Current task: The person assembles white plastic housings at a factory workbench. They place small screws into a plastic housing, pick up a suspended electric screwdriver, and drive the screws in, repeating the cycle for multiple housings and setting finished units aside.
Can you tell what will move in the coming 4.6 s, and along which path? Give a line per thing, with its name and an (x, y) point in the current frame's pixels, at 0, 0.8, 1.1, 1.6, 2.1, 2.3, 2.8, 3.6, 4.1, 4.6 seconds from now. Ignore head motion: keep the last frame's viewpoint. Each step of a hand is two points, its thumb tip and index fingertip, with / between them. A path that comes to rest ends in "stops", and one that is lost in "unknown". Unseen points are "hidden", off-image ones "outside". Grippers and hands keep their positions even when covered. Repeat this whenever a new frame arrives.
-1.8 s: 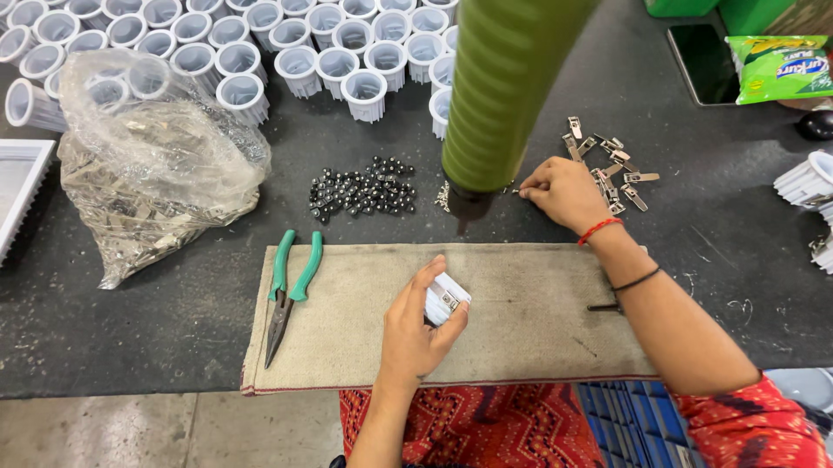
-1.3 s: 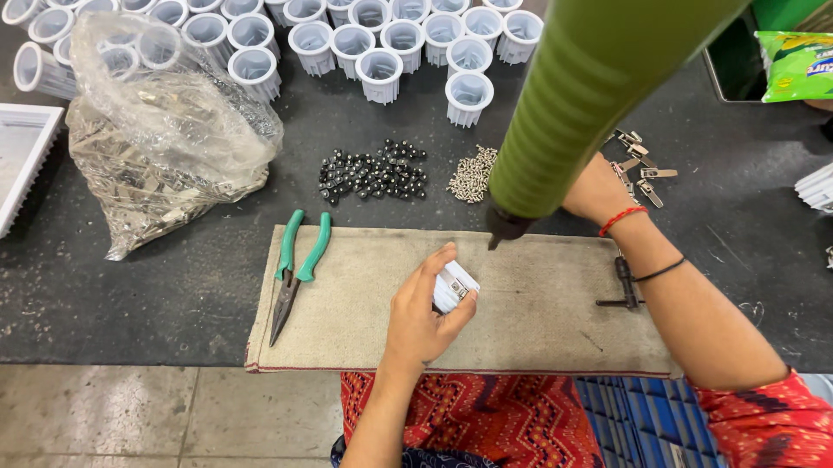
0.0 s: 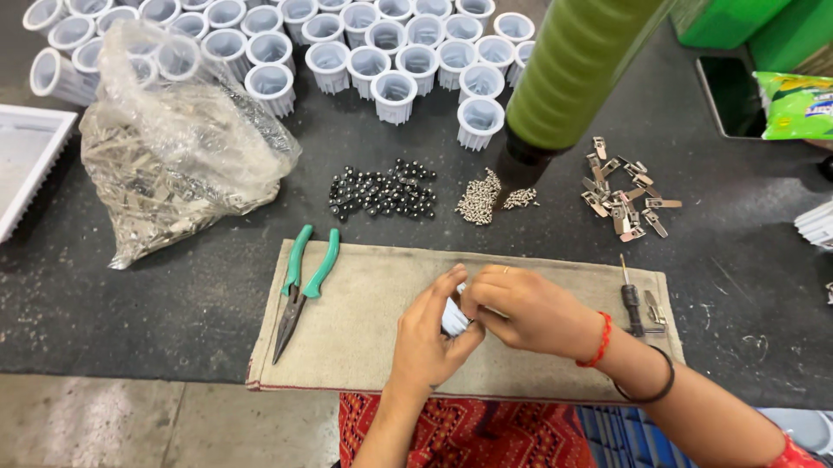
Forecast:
green electric screwdriver: (573, 65) (573, 65) (573, 65) (573, 65) (573, 65) (573, 65) (573, 65) (671, 149) (684, 236) (684, 233)
right hand: (477, 320)/(477, 312) (469, 306)/(473, 297) (472, 307)/(475, 295) (510, 292)/(494, 253) (619, 300)/(577, 257) outside/(625, 403) (620, 465)/(629, 423) (514, 233)/(540, 206) (541, 268)/(567, 249) (539, 263)/(563, 247)

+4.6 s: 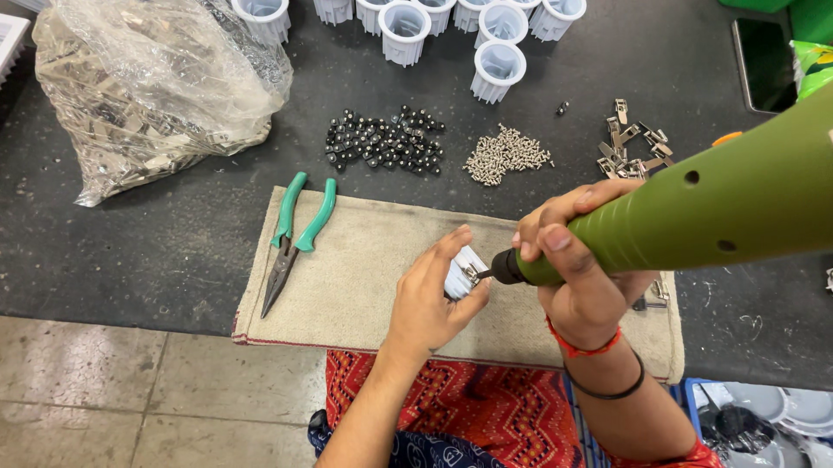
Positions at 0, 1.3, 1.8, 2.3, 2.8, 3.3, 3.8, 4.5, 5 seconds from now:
green electric screwdriver: (703, 205) (706, 207) (704, 205) (698, 201) (689, 216) (705, 226) (746, 113) outside outside
left hand: (483, 284)/(466, 232) (485, 283)/(467, 234) (485, 283)/(467, 233) (487, 283)/(468, 233) (492, 287)/(471, 235) (496, 289)/(476, 240) (494, 279)/(468, 234) (488, 279)/(452, 223) (488, 281)/(454, 225)
right hand: (556, 226)/(584, 211) (557, 227)/(586, 211) (555, 226)/(585, 209) (545, 226)/(575, 207) (525, 233)/(562, 211) (533, 241)/(568, 215) (674, 172)/(693, 104) (766, 178)/(830, 42) outside/(727, 145)

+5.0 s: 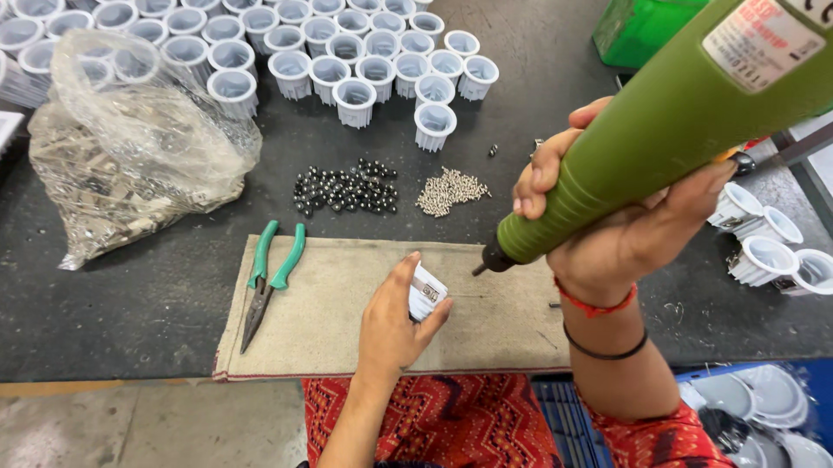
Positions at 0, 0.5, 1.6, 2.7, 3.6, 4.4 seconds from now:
white plastic housing: (424, 292) (428, 292) (428, 294) (422, 293) (416, 297) (417, 329)
green electric screwdriver: (664, 124) (614, 189) (603, 195) (518, 88) stops
flat metal terminal clip: (426, 290) (430, 291) (431, 292) (427, 291) (467, 288) (467, 288)
black T-handle tap wrench: (569, 279) (569, 279) (569, 279) (569, 279) (571, 277) (538, 319)
left hand: (448, 301)/(413, 253) (449, 302)/(417, 256) (452, 301)/(419, 256) (437, 309)/(407, 254) (440, 310)/(406, 259) (439, 338)/(400, 288)
right hand: (736, 187)/(581, 159) (667, 240)/(528, 194) (651, 236)/(512, 204) (429, 310)/(435, 279) (563, 285)/(576, 272) (573, 315)/(530, 302)

